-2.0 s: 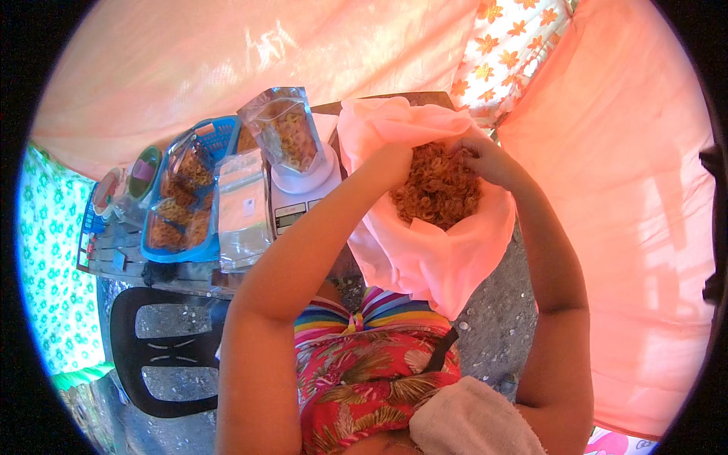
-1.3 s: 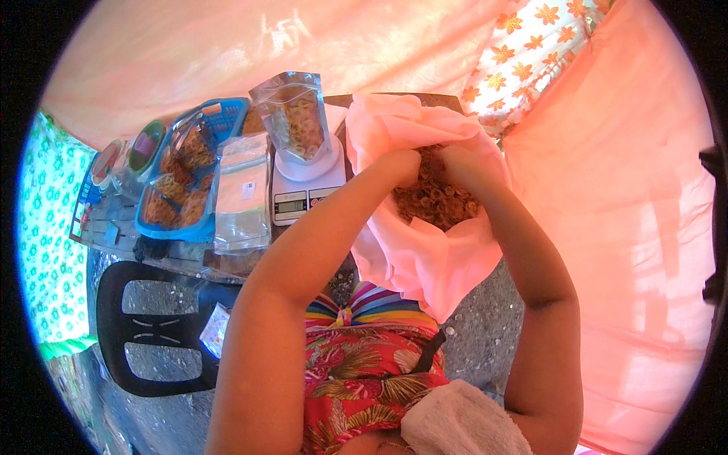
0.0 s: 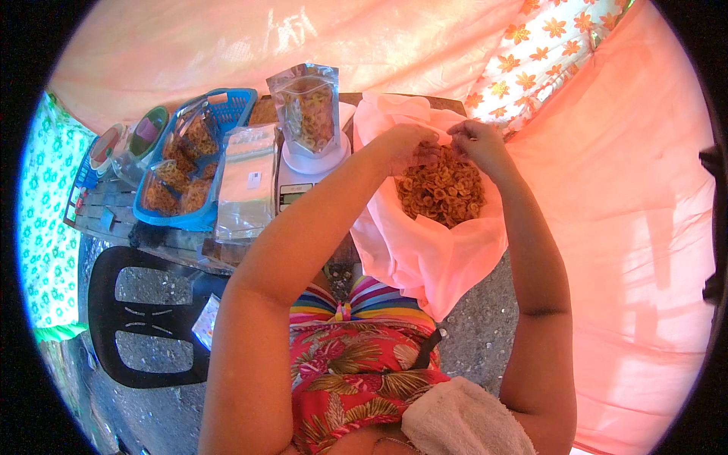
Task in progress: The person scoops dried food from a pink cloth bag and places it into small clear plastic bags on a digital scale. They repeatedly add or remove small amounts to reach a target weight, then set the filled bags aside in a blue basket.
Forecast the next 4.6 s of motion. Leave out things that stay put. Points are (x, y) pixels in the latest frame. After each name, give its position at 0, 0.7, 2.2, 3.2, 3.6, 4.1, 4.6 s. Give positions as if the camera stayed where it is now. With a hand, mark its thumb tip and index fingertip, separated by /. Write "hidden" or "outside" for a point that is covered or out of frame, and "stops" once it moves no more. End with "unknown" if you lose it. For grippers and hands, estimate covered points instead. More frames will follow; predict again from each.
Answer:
left hand: (435, 136)/(438, 135) (408, 165)/(408, 166) (436, 146)/(437, 144) (308, 59)/(306, 56) (286, 46)/(291, 41) (312, 69)/(316, 61) (411, 246)/(421, 229)
right hand: (452, 138)/(448, 136) (461, 160)/(455, 148) (462, 139)/(449, 135) (380, 84)/(382, 85) (315, 55)/(315, 54) (340, 43)/(333, 41) (437, 211)/(424, 199)

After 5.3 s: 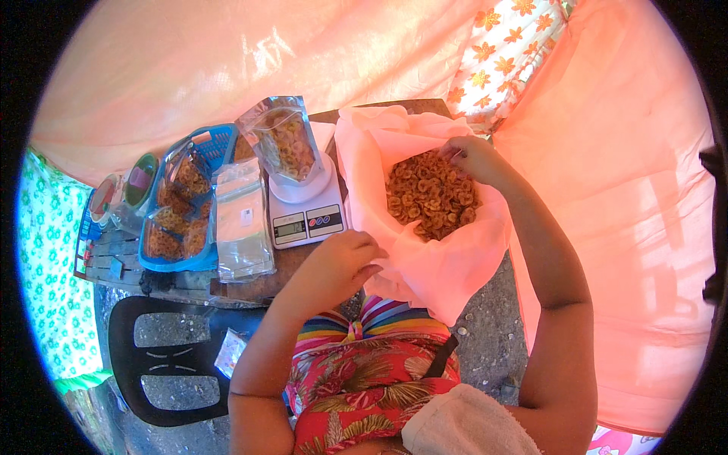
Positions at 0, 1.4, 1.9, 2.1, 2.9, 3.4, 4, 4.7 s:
handful of dried chips: hidden (415, 163) (394, 152) (389, 164) (383, 151) (400, 167) (277, 111) hidden
left hand: (376, 269)/(384, 259) (410, 167)/(413, 162) (393, 140)/(401, 138) (393, 144)/(397, 149) (383, 136)/(390, 136) (407, 156)/(412, 154) (271, 97)/(271, 92) (327, 122)/(330, 116)
right hand: (451, 160)/(444, 156) (418, 154)/(411, 148) (402, 188)/(397, 187) (406, 180)/(398, 180) (415, 204)/(415, 198) (414, 156)/(414, 157) (393, 151)/(390, 149) (420, 185)/(412, 182)

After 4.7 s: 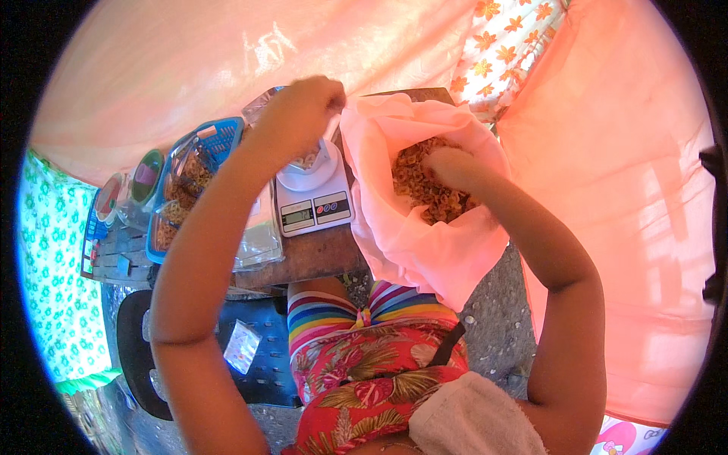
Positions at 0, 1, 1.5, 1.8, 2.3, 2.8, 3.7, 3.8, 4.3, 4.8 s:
handful of dried chips: hidden hidden hidden (420, 156) (419, 159) (419, 159) (406, 152) (405, 152) (391, 137) (398, 154)
left hand: (333, 110)/(335, 104) (403, 186)/(404, 188) (418, 149)/(420, 149) (425, 139)/(431, 137) (424, 141)/(428, 143) (419, 145)/(428, 148) (405, 137)/(411, 138) (404, 136)/(410, 138) (392, 121)/(397, 121) (402, 138)/(407, 139)
right hand: (425, 170)/(418, 167) (436, 156)/(425, 148) (445, 152)/(444, 147) (448, 141)/(442, 133) (447, 148)/(438, 137) (448, 150)/(437, 140) (461, 144)/(449, 137) (457, 148)/(446, 135) (460, 147)/(448, 136) (439, 144)/(426, 128)

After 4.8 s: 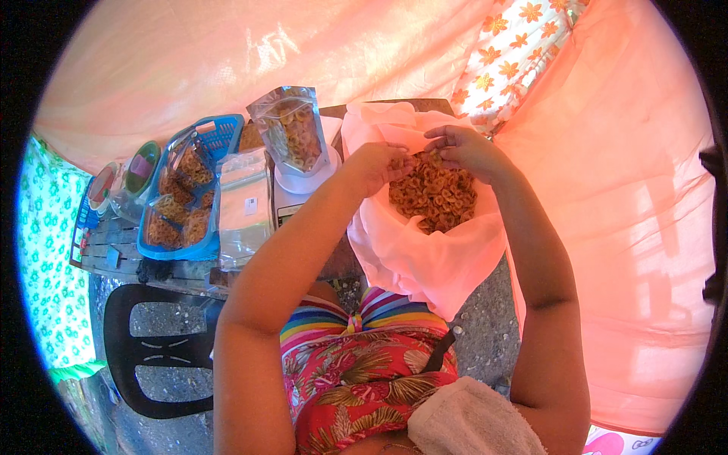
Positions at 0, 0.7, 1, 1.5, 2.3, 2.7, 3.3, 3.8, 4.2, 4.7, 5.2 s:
handful of dried chips: (398, 163) (408, 146) (410, 149) (401, 142) (398, 155) (398, 164) (405, 168) (410, 170) (361, 94) hidden hidden
left hand: (403, 147)/(407, 148) (420, 149)/(417, 146) (423, 150)/(419, 146) (414, 144)/(407, 143) (398, 136)/(405, 133) (400, 148)/(407, 148) (409, 151)/(415, 151) (413, 153)/(421, 153) (374, 103)/(375, 93) (282, 91)/(287, 81) (290, 88)/(292, 71)
right hand: (439, 155)/(427, 139) (425, 147)/(422, 144) (427, 144)/(423, 144) (449, 148)/(442, 137) (448, 170)/(440, 167) (434, 175)/(430, 174) (440, 169)/(440, 165) (433, 160)/(431, 154) (441, 149)/(437, 145) (454, 154)/(452, 152) (427, 183)/(426, 156)

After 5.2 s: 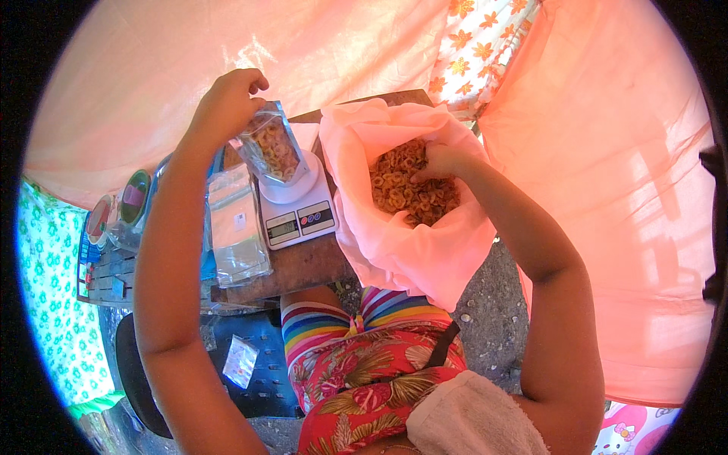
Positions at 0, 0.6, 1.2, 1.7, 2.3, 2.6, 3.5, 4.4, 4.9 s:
handful of dried chips: hidden hidden hidden (366, 141) (383, 158) (394, 157) (391, 168) (378, 165) (372, 166)
left hand: (259, 102)/(259, 86) (383, 202)/(385, 189) (398, 167)/(399, 159) (368, 129)/(371, 127) (387, 147)/(394, 145) (394, 153)/(397, 152) (396, 148)/(401, 147) (379, 144)/(385, 147) (373, 142)/(380, 145)
right hand: (410, 177)/(406, 150) (422, 201)/(420, 175) (424, 166)/(417, 161) (399, 159)/(395, 153) (419, 152)/(418, 150) (408, 155)/(402, 152) (421, 150)/(412, 139) (425, 167)/(418, 152) (420, 166)/(417, 152)

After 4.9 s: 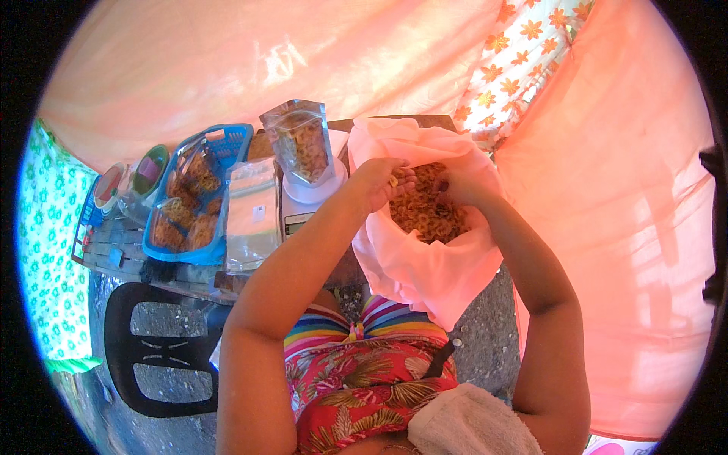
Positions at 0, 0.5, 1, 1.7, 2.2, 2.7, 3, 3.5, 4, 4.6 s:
left hand: (400, 158)/(406, 163) (414, 164)/(421, 165) (295, 97)/(306, 91) (395, 220)/(389, 195) (436, 263)/(436, 251) (427, 182)/(422, 180) (421, 260)/(418, 253) (405, 197)/(405, 188) (420, 170)/(427, 163) (429, 161)/(427, 156)
right hand: (440, 188)/(439, 174) (433, 165)/(431, 163) (434, 170)/(434, 172) (437, 198)/(438, 192) (453, 217)/(456, 213) (482, 200)/(484, 195) (478, 235)/(473, 231) (424, 168)/(423, 166) (441, 169)/(435, 165) (434, 152)/(426, 150)

